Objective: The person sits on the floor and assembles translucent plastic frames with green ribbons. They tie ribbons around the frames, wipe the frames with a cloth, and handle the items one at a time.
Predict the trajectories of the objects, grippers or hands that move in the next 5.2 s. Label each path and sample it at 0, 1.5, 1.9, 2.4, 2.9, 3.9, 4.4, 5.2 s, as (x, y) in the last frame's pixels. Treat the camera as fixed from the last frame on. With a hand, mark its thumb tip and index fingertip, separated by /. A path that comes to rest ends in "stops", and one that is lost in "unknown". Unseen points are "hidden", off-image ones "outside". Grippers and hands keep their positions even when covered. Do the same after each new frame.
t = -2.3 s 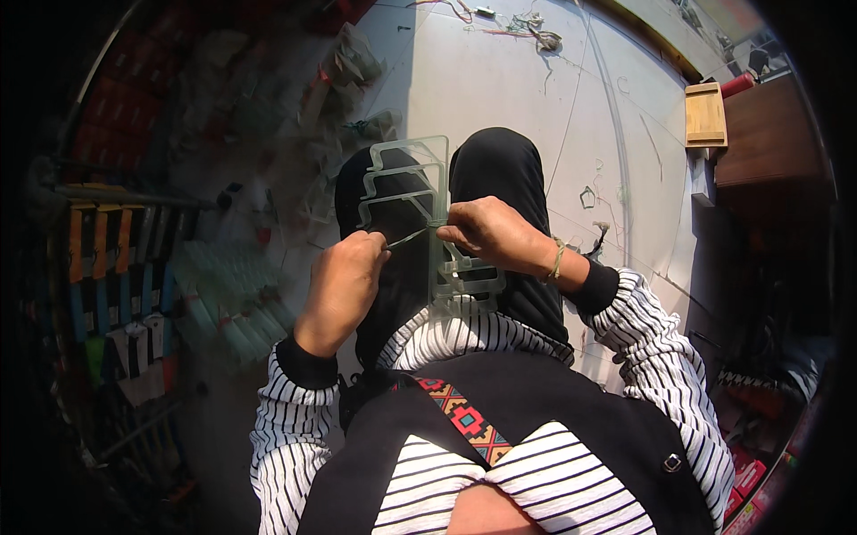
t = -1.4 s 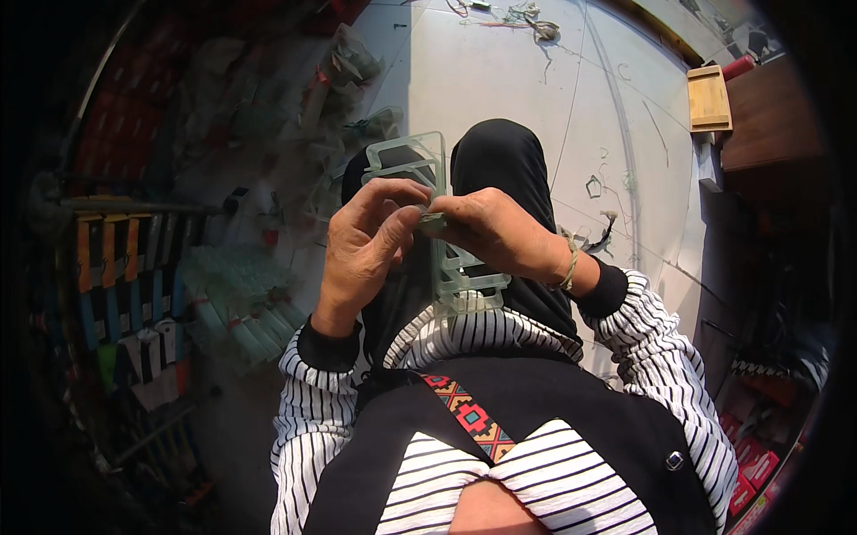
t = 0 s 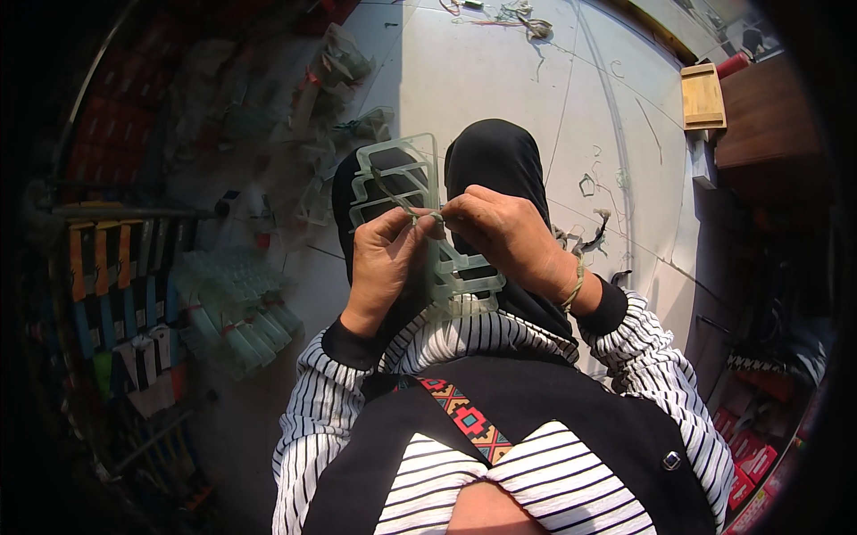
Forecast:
left hand: (430, 219)/(437, 216) (421, 232)/(429, 218) (424, 234)/(422, 225) (395, 233)/(390, 241) (413, 227)/(420, 238) (410, 219)/(422, 221) (441, 233)/(437, 217) (432, 223)/(429, 219)
right hand: (455, 229)/(452, 217) (444, 229)/(438, 215) (449, 230)/(444, 217) (474, 223)/(475, 217) (444, 222)/(459, 228) (455, 173)/(466, 203) (431, 229)/(434, 218) (448, 228)/(452, 221)

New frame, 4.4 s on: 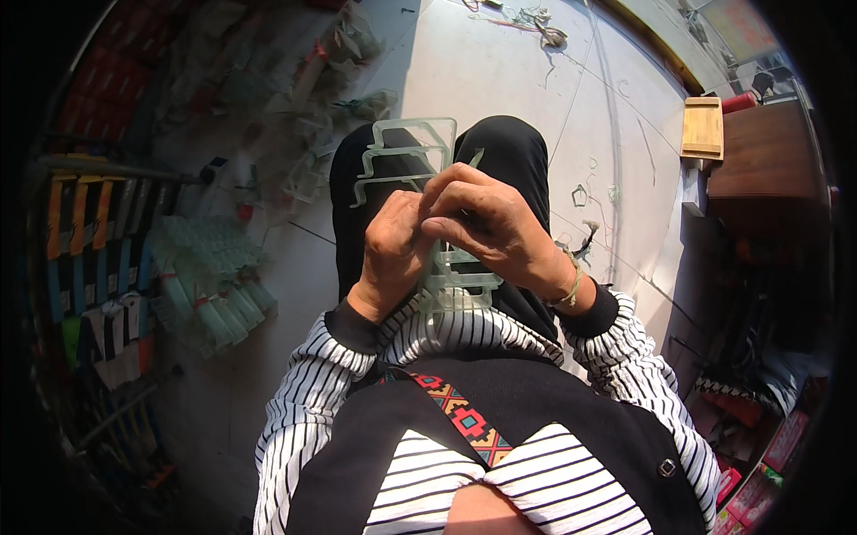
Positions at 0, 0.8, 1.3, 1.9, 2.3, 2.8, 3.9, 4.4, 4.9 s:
left hand: (441, 224)/(441, 207) (434, 212)/(431, 208) (436, 213)/(422, 206) (430, 226)/(439, 209) (429, 228)/(433, 213) (427, 238)/(420, 236) (420, 234)/(412, 228) (418, 246)/(410, 243) (447, 237)/(422, 218)
right hand: (439, 218)/(442, 207) (448, 220)/(453, 213) (445, 219)/(455, 216) (448, 222)/(452, 216) (453, 224)/(452, 217) (442, 229)/(444, 225) (438, 233)/(443, 226) (443, 210)/(446, 207) (452, 210)/(454, 202)

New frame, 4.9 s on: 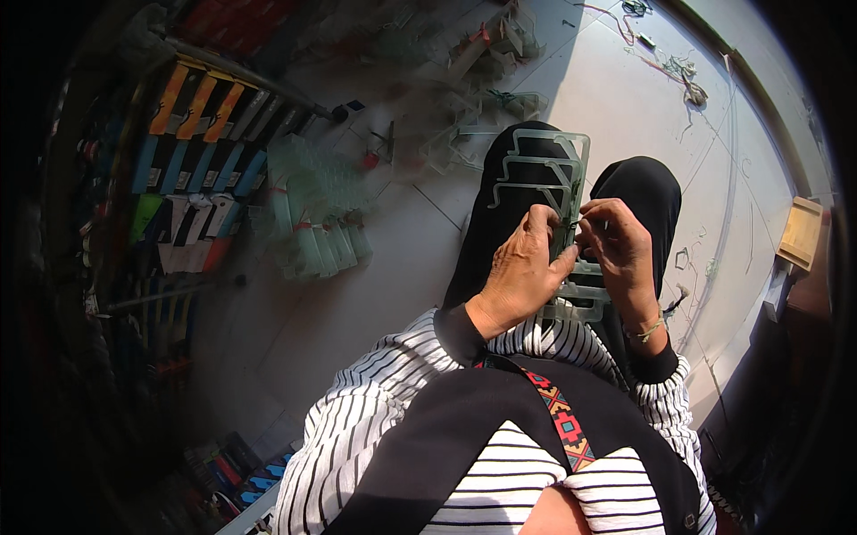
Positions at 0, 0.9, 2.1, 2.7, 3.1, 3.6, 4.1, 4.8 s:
bundle of translucent green plastic frames with green ribbon: (560, 223) (373, 186) (332, 218) (305, 217) (300, 221) (303, 192) stops
left hand: (568, 249)/(553, 224) (389, 203)/(361, 183) (341, 223)/(324, 215) (298, 223)/(282, 222) (301, 225)/(277, 221) (289, 208)/(279, 206) (338, 70)/(337, 77) (477, 101)/(469, 89)
right hand: (582, 226)/(586, 220) (580, 177)/(577, 152) (554, 202)/(544, 198) (556, 206)/(547, 205) (559, 210)/(550, 211) (608, 209)/(612, 203) (686, 116)/(688, 106) (576, 130)/(574, 115)

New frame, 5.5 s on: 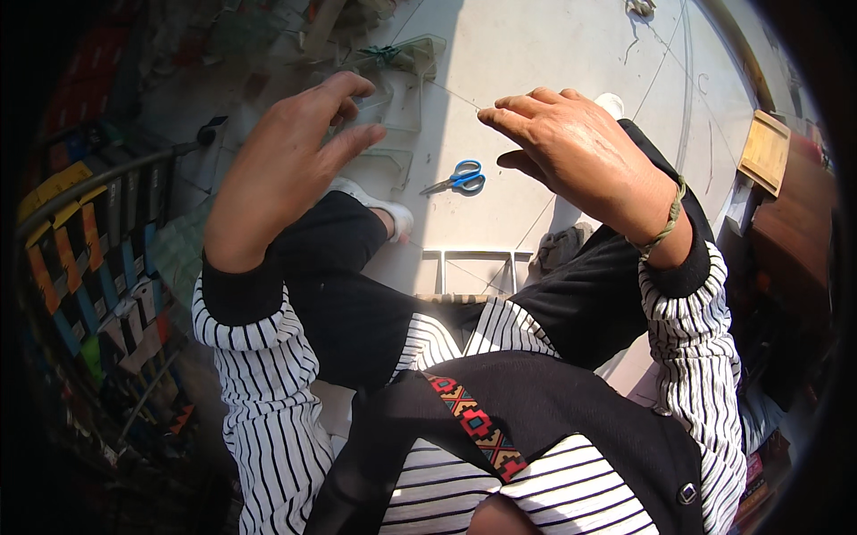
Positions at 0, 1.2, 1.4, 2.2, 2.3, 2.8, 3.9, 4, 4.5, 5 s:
left hand: (374, 130)/(365, 93) (308, 74)/(303, 49) (309, 64)/(300, 53) (340, 102)/(328, 77) (349, 160)/(336, 142) (336, 253)/(337, 238) (335, 234)/(326, 224) (336, 232)/(326, 223) (334, 230)/(324, 220) (329, 227)/(318, 216)
right hand: (507, 146)/(501, 122) (336, 279)/(327, 274) (346, 283)/(335, 284) (332, 294)/(329, 274) (334, 288)/(334, 270) (367, 259)/(374, 245) (350, 239)/(341, 233) (346, 239)/(337, 233) (343, 232)/(335, 229) (342, 231)/(335, 221)

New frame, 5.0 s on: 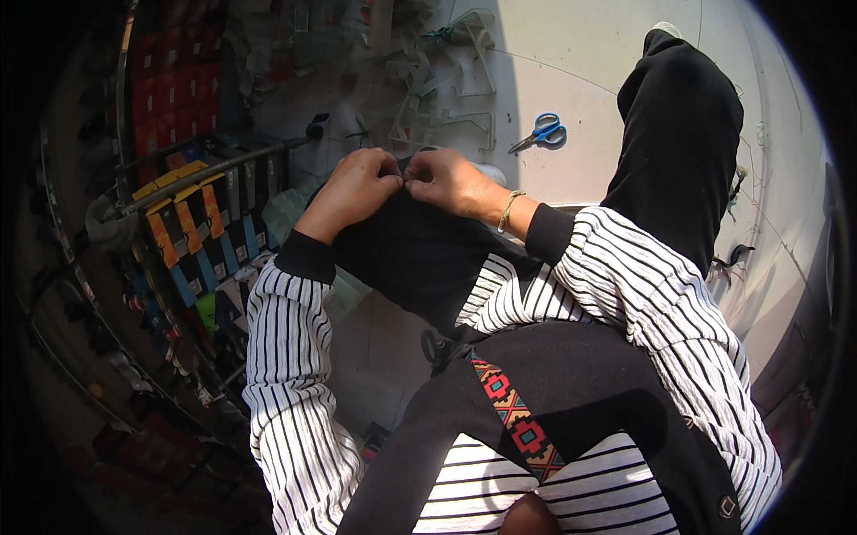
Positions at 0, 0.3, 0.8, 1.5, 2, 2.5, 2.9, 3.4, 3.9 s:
blue-handled scissors: (541, 134) (541, 134) (541, 134) (541, 134) (541, 134) (541, 134) (541, 134) (522, 129) (553, 74)
left hand: (396, 181)/(391, 175) (395, 180)/(390, 174) (393, 178)/(386, 173) (390, 174)/(387, 170) (392, 169)/(387, 167) (338, 91)/(347, 91) (319, 45)/(338, 42) (298, 68)/(312, 66) (318, 66)/(330, 66)
right hand: (413, 186)/(410, 180) (409, 186)/(409, 178) (408, 185)/(406, 175) (406, 181)/(406, 172) (413, 176)/(409, 170) (421, 187)/(427, 183) (563, 158)/(570, 154) (560, 148)/(561, 145) (576, 110)/(587, 105)

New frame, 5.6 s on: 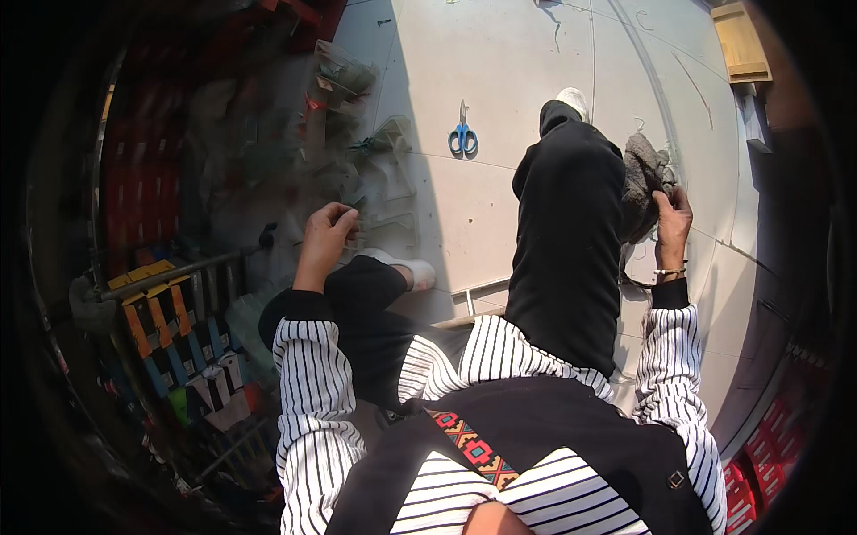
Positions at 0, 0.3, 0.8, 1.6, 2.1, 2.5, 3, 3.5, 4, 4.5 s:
gray cloth: (644, 185) (686, 10) (520, 99) stops
bundle of yellowish translucent plastic frames tied with green ribbon: (378, 151) (378, 151) (378, 151) (378, 151) (376, 154) (369, 137) (282, 126) (290, 151) (274, 150) (266, 158)
left hand: (352, 212)/(353, 217) (305, 165)/(313, 170) (252, 184)/(262, 182) (272, 209)/(269, 201) (366, 237)/(357, 212) (384, 246)/(372, 218) (356, 143)/(359, 140) (331, 134)/(346, 113) (346, 141)/(352, 123) (331, 135)/(338, 117)
right hand: (644, 201)/(650, 201) (715, 48)/(718, 27) (454, 84)/(459, 76) (419, 128)/(418, 128) (406, 157)/(404, 145) (406, 127)/(408, 129) (379, 68)/(369, 72) (417, 68)/(412, 69) (379, 145)/(385, 127) (384, 123)/(388, 121)

